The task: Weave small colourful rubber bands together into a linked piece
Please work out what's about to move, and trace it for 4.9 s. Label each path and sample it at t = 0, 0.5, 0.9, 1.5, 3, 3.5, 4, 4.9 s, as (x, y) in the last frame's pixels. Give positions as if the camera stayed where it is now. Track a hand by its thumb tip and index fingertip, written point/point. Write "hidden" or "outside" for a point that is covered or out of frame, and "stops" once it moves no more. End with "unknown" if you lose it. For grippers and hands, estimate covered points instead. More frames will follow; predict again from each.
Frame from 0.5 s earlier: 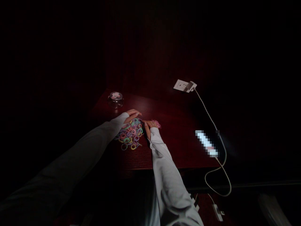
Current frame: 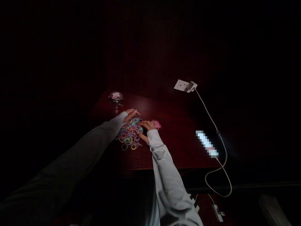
left hand: (136, 110)/(139, 116) (128, 98)/(136, 110) (129, 100)/(136, 110) (132, 103)/(134, 111) unknown
right hand: (136, 131)/(135, 125) (137, 125)/(131, 124) (140, 124)/(136, 127) (136, 127)/(133, 125) (140, 124)/(137, 124) (138, 124)/(138, 125) (141, 124)/(139, 125) (141, 125)/(139, 126)

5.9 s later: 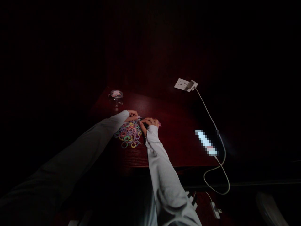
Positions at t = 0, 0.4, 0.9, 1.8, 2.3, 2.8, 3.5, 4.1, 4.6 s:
pink rubber band: (140, 119) (149, 118) (158, 122) hidden hidden hidden hidden hidden hidden
left hand: (141, 117)/(135, 119) (141, 116)/(135, 119) (141, 114)/(135, 119) (126, 99)/(124, 105) (131, 100)/(128, 107) (131, 101)/(129, 107) (136, 118)/(137, 118) (137, 119)/(138, 120) (139, 115)/(139, 119)
right hand: (140, 122)/(140, 123) (149, 119)/(149, 120) (159, 122)/(159, 123) (161, 120)/(163, 118) (138, 127)/(138, 125) (142, 126)/(141, 126) (141, 124)/(139, 126) (142, 122)/(139, 126) (144, 121)/(142, 124)

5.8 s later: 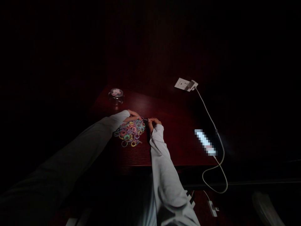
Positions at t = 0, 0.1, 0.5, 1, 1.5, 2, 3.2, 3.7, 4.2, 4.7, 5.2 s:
pink rubber band: (146, 119) (148, 119) (157, 121) (155, 118) hidden hidden hidden hidden hidden hidden hidden
left hand: (140, 118)/(139, 121) (140, 118)/(139, 121) (138, 116)/(139, 118) (133, 106)/(133, 110) (131, 104)/(130, 109) (133, 106)/(131, 110) (136, 120)/(137, 118) (137, 116)/(136, 116) (140, 112)/(138, 117) (138, 108)/(138, 115) (137, 105)/(135, 112)
right hand: (148, 119)/(147, 122) (150, 119)/(149, 121) (158, 120)/(157, 122) (153, 120)/(152, 119) (137, 127)/(136, 125) (142, 118)/(142, 117) (149, 116)/(146, 117) (147, 119)/(144, 119) (142, 122)/(141, 121) (143, 126)/(138, 122) (144, 123)/(141, 119)

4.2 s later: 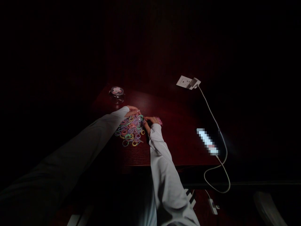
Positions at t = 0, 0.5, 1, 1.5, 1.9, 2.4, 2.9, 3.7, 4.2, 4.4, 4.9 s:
left hand: (141, 111)/(139, 115) (140, 107)/(139, 113) (138, 103)/(136, 110) (141, 111)/(138, 113) (141, 111)/(138, 115) (142, 110)/(138, 114) (142, 111)/(138, 115) (143, 116)/(136, 118) stops
right hand: (143, 121)/(142, 119) (144, 124)/(139, 121) (146, 121)/(142, 117) (139, 124)/(136, 120) (137, 122)/(136, 123) (135, 125)/(134, 125) (138, 122)/(136, 124) (141, 119)/(140, 121) stops

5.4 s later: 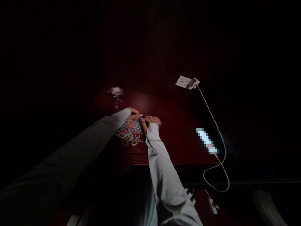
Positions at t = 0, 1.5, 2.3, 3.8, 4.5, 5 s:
pink rubber band: (142, 117) (143, 119) (147, 121) hidden hidden hidden
left hand: (145, 116)/(135, 119) (142, 118)/(137, 121) (134, 115)/(128, 117) (135, 125)/(133, 126) stops
right hand: (141, 118)/(139, 122) (142, 118)/(141, 123) (146, 121)/(145, 122) (139, 127)/(137, 131) stops

